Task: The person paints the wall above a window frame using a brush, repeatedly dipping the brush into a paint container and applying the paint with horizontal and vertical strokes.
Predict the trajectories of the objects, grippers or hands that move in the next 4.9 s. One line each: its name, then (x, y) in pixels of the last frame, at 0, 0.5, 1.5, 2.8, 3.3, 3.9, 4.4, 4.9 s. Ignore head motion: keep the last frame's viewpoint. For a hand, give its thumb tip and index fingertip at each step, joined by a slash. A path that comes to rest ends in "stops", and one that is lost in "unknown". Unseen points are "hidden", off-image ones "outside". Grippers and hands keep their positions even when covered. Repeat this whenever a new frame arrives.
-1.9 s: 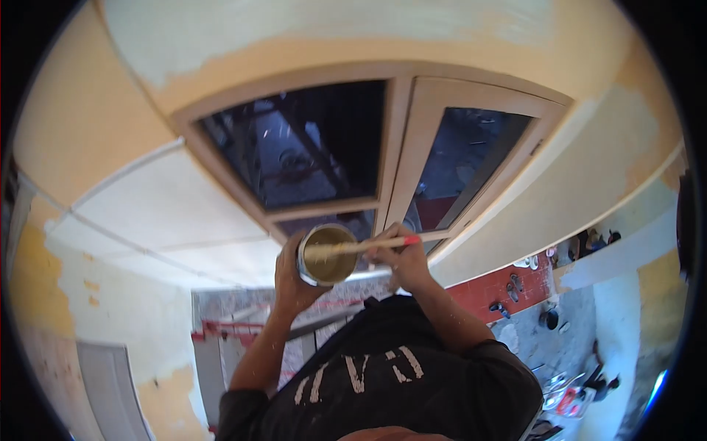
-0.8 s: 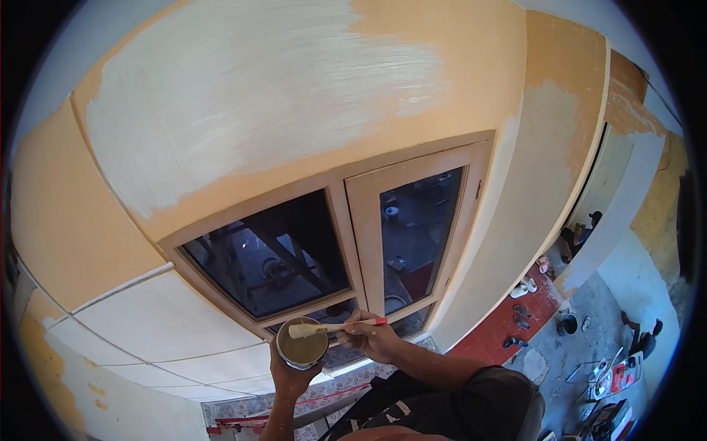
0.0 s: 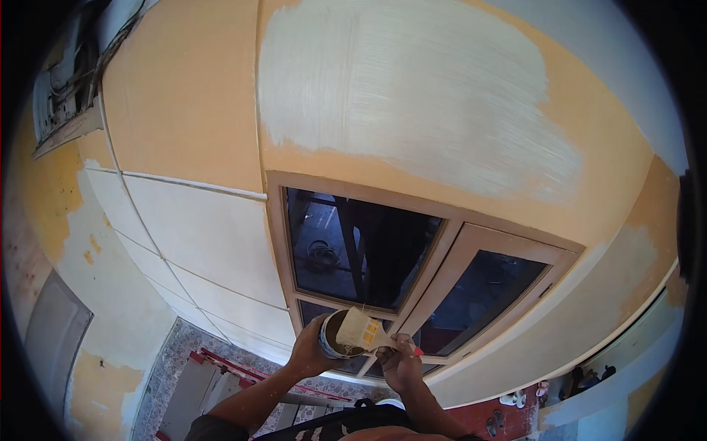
small paint can: (340, 335) (348, 336) (340, 335) (346, 341) (337, 333) (328, 325) (323, 320) (317, 312)
paintbrush with red-tipped handle: (376, 336) (382, 332) (488, 289) (388, 331) (544, 275) (613, 236) (637, 191) (598, 126)
left hand: (351, 361)/(333, 317) (350, 361)/(336, 318) (348, 363)/(332, 320) (350, 365)/(336, 319) (347, 360)/(332, 319) (336, 352)/(323, 310) (331, 347)/(318, 302) (325, 341)/(312, 297)
right hand: (403, 337)/(396, 338) (397, 342)/(397, 340) (509, 306)/(495, 305) (409, 333)/(407, 330) (567, 293)/(551, 287) (618, 245)/(616, 239) (640, 191)/(639, 196) (594, 121)/(598, 119)

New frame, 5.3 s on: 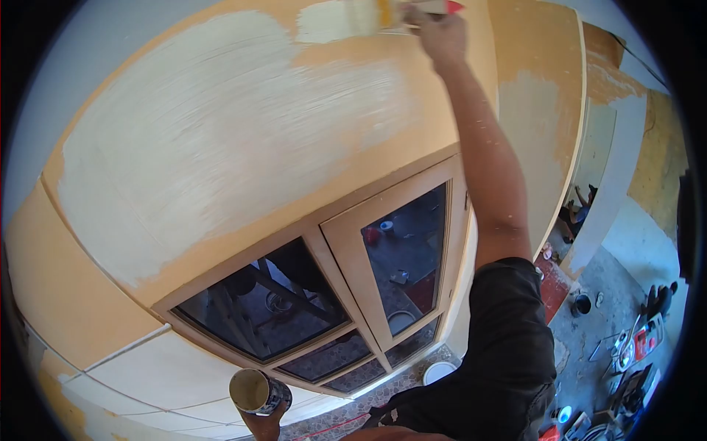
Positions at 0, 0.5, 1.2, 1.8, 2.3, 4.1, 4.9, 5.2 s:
small paint can: (258, 394) hidden hidden hidden hidden (250, 407) stops
paintbrush with red-tipped handle: (400, 11) (433, 19) (451, 16) (266, 85) (454, 44) (376, 69) (278, 126) (433, 67)
right hand: (411, 8)/(411, 14) (428, 18)/(444, 21) (450, 12)/(456, 17) (283, 84)/(288, 71) (452, 42)/(462, 48) (380, 70)/(386, 65) (294, 127)/(293, 117) (435, 68)/(438, 68)

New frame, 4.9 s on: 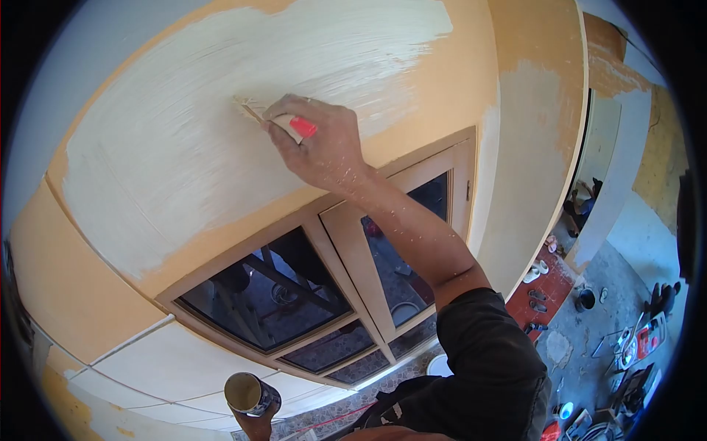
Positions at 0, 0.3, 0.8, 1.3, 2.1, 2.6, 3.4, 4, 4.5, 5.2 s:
paintbrush with red-tipped handle: (272, 117) (429, 56) (306, 74) (393, 9) (224, 21) outside outside (205, 34) (482, 42) (374, 122)
right hand: (288, 117)/(286, 108) (431, 57)/(434, 57) (304, 83)/(304, 74) (394, 8)/(401, 10) (219, 23)/(244, 25) outside outside (206, 30)/(221, 34) (479, 42)/(482, 42) (384, 125)/(382, 121)

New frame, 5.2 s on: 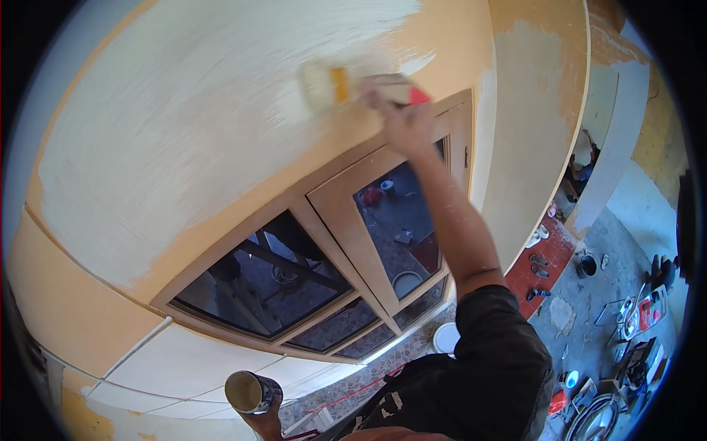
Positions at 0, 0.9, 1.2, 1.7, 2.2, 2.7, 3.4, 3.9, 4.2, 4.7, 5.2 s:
paintbrush with red-tipped handle: (359, 88) (357, 101) (475, 58) (337, 113) (457, 35) (412, 39) (238, 120) (463, 9) (219, 80) (367, 30) (233, 141)
right hand: (370, 90)/(368, 86) (362, 105)/(362, 102) (473, 58)/(472, 56) (351, 110)/(349, 105) (454, 39)/(455, 36) (418, 39)/(415, 36) (247, 125)/(244, 118) (447, 4)/(456, 11) (223, 94)/(213, 83) (373, 30)/(373, 28) (239, 160)/(229, 145)

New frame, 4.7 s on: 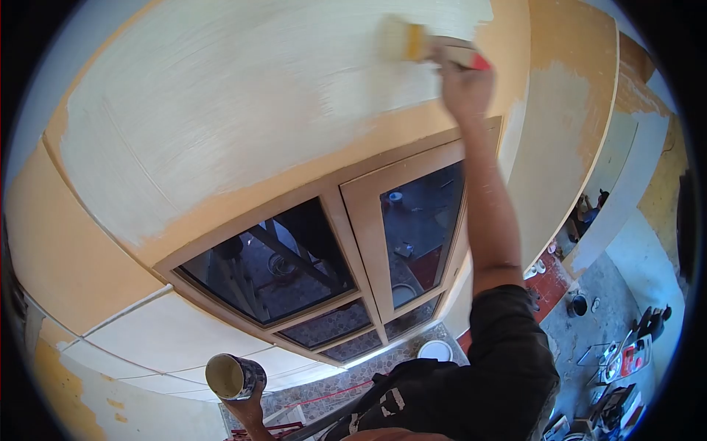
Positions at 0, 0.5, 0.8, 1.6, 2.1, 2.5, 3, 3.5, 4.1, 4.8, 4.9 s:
paintbrush with red-tipped handle: (429, 46) (293, 117) (308, 118) (291, 185) (478, 119) (313, 186) (462, 172) (362, 156) (491, 114) (432, 117) (478, 107)
right hand: (434, 48)/(434, 46) (293, 137)/(288, 120) (310, 123)/(310, 117) (305, 196)/(300, 188) (475, 128)/(475, 122) (316, 201)/(321, 188) (471, 177)/(476, 188) (363, 168)/(364, 156) (482, 112)/(486, 112) (435, 120)/(436, 116) (476, 111)/(479, 109)

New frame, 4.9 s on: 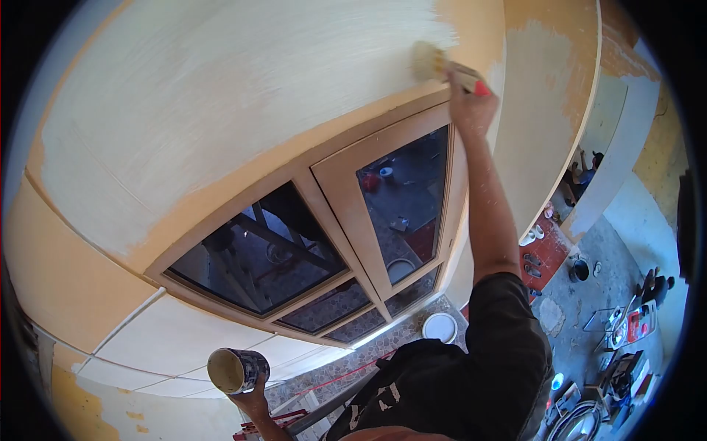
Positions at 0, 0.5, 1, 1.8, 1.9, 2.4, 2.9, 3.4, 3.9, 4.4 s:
small paint can: (236, 372) (237, 369) (237, 371) (239, 371) (239, 370) (238, 370) (262, 356) (276, 347) (279, 345) (286, 346)
paintbrush with red-tipped handle: (449, 71) (333, 128) (474, 69) (418, 81) (464, 71) (379, 122) (356, 264) (338, 280) (97, 206) (41, 203)
left hand: (261, 377)/(221, 371) (263, 375)/(220, 367) (264, 376)/(220, 371) (265, 376)/(221, 372) (266, 375)/(223, 372) (262, 373)/(224, 370) (284, 367)/(239, 350) (296, 363)/(253, 337) (298, 369)/(259, 338) (303, 369)/(265, 338)
right hand: (447, 74)/(450, 72) (332, 135)/(332, 126) (470, 69)/(473, 67) (421, 84)/(425, 84) (461, 74)/(466, 78) (400, 127)/(404, 122) (374, 258)/(377, 259) (357, 266)/(351, 270) (104, 216)/(101, 192) (47, 204)/(41, 205)

